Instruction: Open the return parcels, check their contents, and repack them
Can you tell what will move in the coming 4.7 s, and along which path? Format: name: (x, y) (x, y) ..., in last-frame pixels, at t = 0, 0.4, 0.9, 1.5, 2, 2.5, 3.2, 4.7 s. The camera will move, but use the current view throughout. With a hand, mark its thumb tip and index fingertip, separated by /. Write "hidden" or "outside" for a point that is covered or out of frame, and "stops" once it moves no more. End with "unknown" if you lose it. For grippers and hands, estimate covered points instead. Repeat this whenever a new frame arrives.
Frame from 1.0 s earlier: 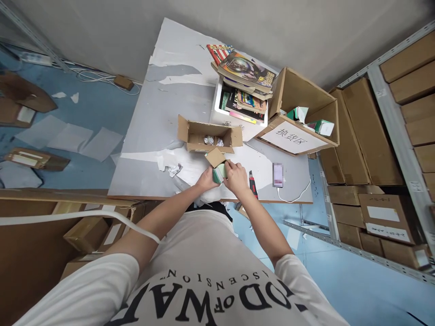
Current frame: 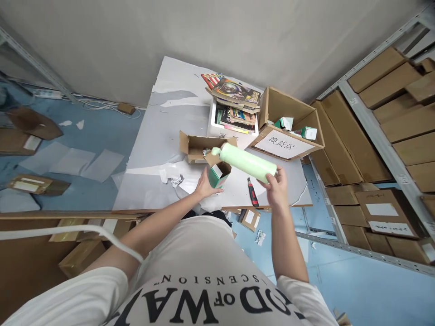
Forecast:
light green bottle: (246, 163) (216, 168) (220, 176) (230, 179) (230, 179) (232, 190) (238, 183) (230, 171)
left hand: (222, 190)/(207, 168) (225, 196)/(218, 177) (223, 203)/(215, 180) (215, 191)/(228, 194) (227, 205)/(217, 190) (217, 207)/(230, 207) (236, 209)/(223, 191) (224, 188)/(218, 181)
right hand: (265, 175)/(269, 165) (230, 188)/(216, 183) (247, 168)/(247, 156) (250, 157)/(241, 151) (249, 161)/(247, 157) (253, 167)/(248, 162) (251, 172)/(248, 158) (226, 179)/(226, 167)

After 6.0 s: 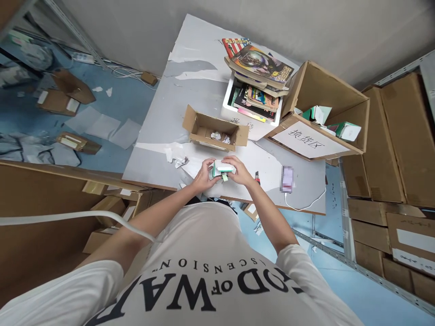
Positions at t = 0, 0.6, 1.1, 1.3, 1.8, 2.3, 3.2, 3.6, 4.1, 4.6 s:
green and white product box: (220, 169) (221, 171) (223, 171) (235, 166) (352, 72) (300, 103) (303, 101) stops
brown shipping carton with loose flaps: (215, 131) (215, 131) (215, 131) (215, 131) (215, 131) (215, 131) (215, 136) (224, 164) (222, 168) (224, 173)
left hand: (222, 180)/(216, 162) (224, 182)/(223, 159) (223, 180)/(225, 160) (220, 180)/(219, 156) (202, 176)/(199, 163) (191, 166)/(184, 158) (201, 147)/(196, 141) (204, 168)/(202, 162) (202, 183)/(199, 171) (207, 182)/(202, 167)
right hand: (225, 172)/(222, 158) (225, 178)/(220, 168) (224, 177)/(222, 166) (241, 171)/(241, 161) (365, 74)/(395, 55) (285, 107)/(304, 97) (228, 157)/(229, 150) (243, 174)/(241, 173) (241, 191)/(242, 182) (245, 186)/(245, 185)

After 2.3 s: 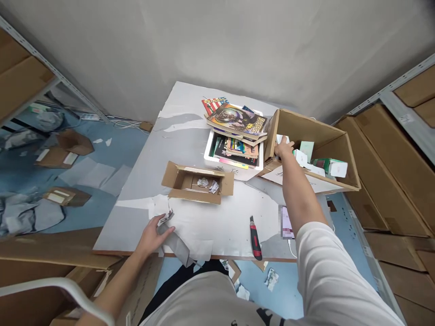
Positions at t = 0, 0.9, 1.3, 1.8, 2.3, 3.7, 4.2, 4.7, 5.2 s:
brown shipping carton with loose flaps: (198, 184) (199, 188) (211, 219) (211, 221) (211, 233) (211, 219) stops
red and black utility knife: (255, 239) (255, 239) (255, 239) (255, 239) (255, 239) (255, 235) (203, 221) (210, 218) (225, 223)
left hand: (173, 227)/(167, 216) (185, 201)/(181, 193) (187, 230)/(187, 218) (185, 248)/(185, 228) (189, 250)/(185, 229) (204, 235)/(210, 226) (201, 238)/(208, 224) stops
right hand: (268, 150)/(284, 139) (213, 213)/(214, 204) (233, 229)/(232, 226) (236, 249)/(236, 235) (235, 249)/(237, 245) (255, 243)/(259, 232) (217, 224)/(204, 215) (227, 220)/(210, 216) (236, 223)/(222, 217)

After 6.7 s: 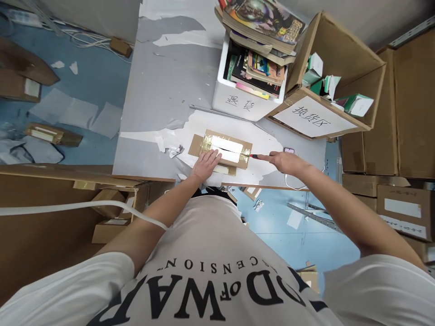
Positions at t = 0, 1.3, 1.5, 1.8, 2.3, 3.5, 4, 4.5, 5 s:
brown shipping carton with loose flaps: (223, 152) (223, 152) (223, 152) (223, 152) (223, 153) (251, 224) (258, 227) hidden hidden
red and black utility knife: (260, 157) (260, 165) (262, 171) stops
crumpled label scrap: (175, 151) (175, 151) (175, 151) (170, 152) (187, 146) hidden hidden hidden hidden
crumpled white packing paper: hidden hidden hidden hidden hidden (224, 170) (224, 170) (222, 167) (250, 197)
left hand: (213, 164)/(221, 154) (187, 161)/(182, 141) (180, 155)/(175, 137) (171, 155)/(176, 148) (187, 146)/(189, 142) (254, 210)/(248, 210) (238, 194)/(236, 192) (167, 180)/(170, 178) (229, 173)/(229, 174)
right hand: (280, 161)/(258, 155) (253, 170)/(261, 161) (249, 165)/(256, 157) (248, 168)/(255, 161) (240, 166)/(244, 157) (260, 242)/(257, 235) unknown

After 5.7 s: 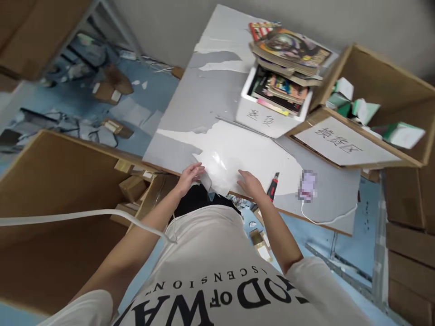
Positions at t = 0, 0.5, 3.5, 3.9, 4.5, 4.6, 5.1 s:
taped brown parcel with white label: hidden hidden (159, 194) (110, 204) (56, 214) (86, 205) (211, 184)
left hand: (198, 168)/(202, 165) (122, 196)/(132, 189) unknown
right hand: (238, 182)/(237, 172) (169, 180)/(164, 174) (163, 187)/(164, 184) (124, 193)/(123, 186) (90, 217)/(105, 186) (116, 213)/(131, 184) (227, 207)/(242, 189)

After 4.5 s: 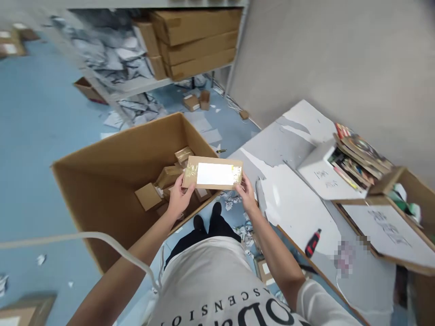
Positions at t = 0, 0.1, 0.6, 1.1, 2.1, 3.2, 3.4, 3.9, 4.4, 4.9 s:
taped brown parcel with white label: (213, 173) (230, 177) (296, 208) (303, 204) (301, 203) (291, 206) (293, 206) (302, 204) stops
left hand: (195, 185)/(188, 172) (211, 184)/(206, 171) (279, 203)/(276, 190) (291, 197)/(285, 187) (287, 194)/(281, 195) (277, 199)/(272, 198) (276, 204)/(276, 198) (289, 197)/(281, 199) (297, 200)/(288, 198) (292, 207)/(285, 198)
right hand: (238, 186)/(242, 172) (251, 192)/(256, 179) (309, 232)/(317, 224) (314, 224)/(319, 217) (308, 223)/(308, 214) (302, 232)/(303, 227) (294, 232)/(301, 223) (310, 226)/(311, 220) (318, 221)/(313, 226) (320, 226)/(311, 223)

